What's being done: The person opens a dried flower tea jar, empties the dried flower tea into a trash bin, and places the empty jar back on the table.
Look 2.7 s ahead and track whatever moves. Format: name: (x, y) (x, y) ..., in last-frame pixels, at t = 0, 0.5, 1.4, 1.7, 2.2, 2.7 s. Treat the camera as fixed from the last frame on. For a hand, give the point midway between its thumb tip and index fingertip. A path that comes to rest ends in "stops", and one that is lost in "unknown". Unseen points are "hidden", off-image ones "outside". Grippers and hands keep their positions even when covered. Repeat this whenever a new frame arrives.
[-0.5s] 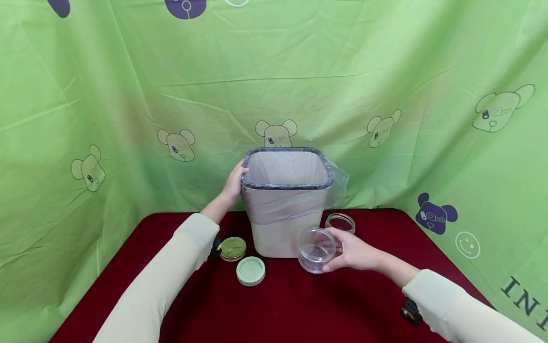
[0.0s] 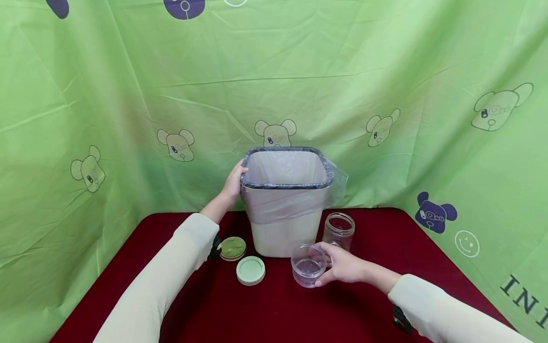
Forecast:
short clear plastic jar: (308, 265) (305, 275) stops
left hand: (251, 163) (251, 163) (252, 163) (252, 163) (247, 162) (237, 160)
right hand: (319, 269) (315, 279) (316, 284) (316, 284) (322, 272) (330, 248)

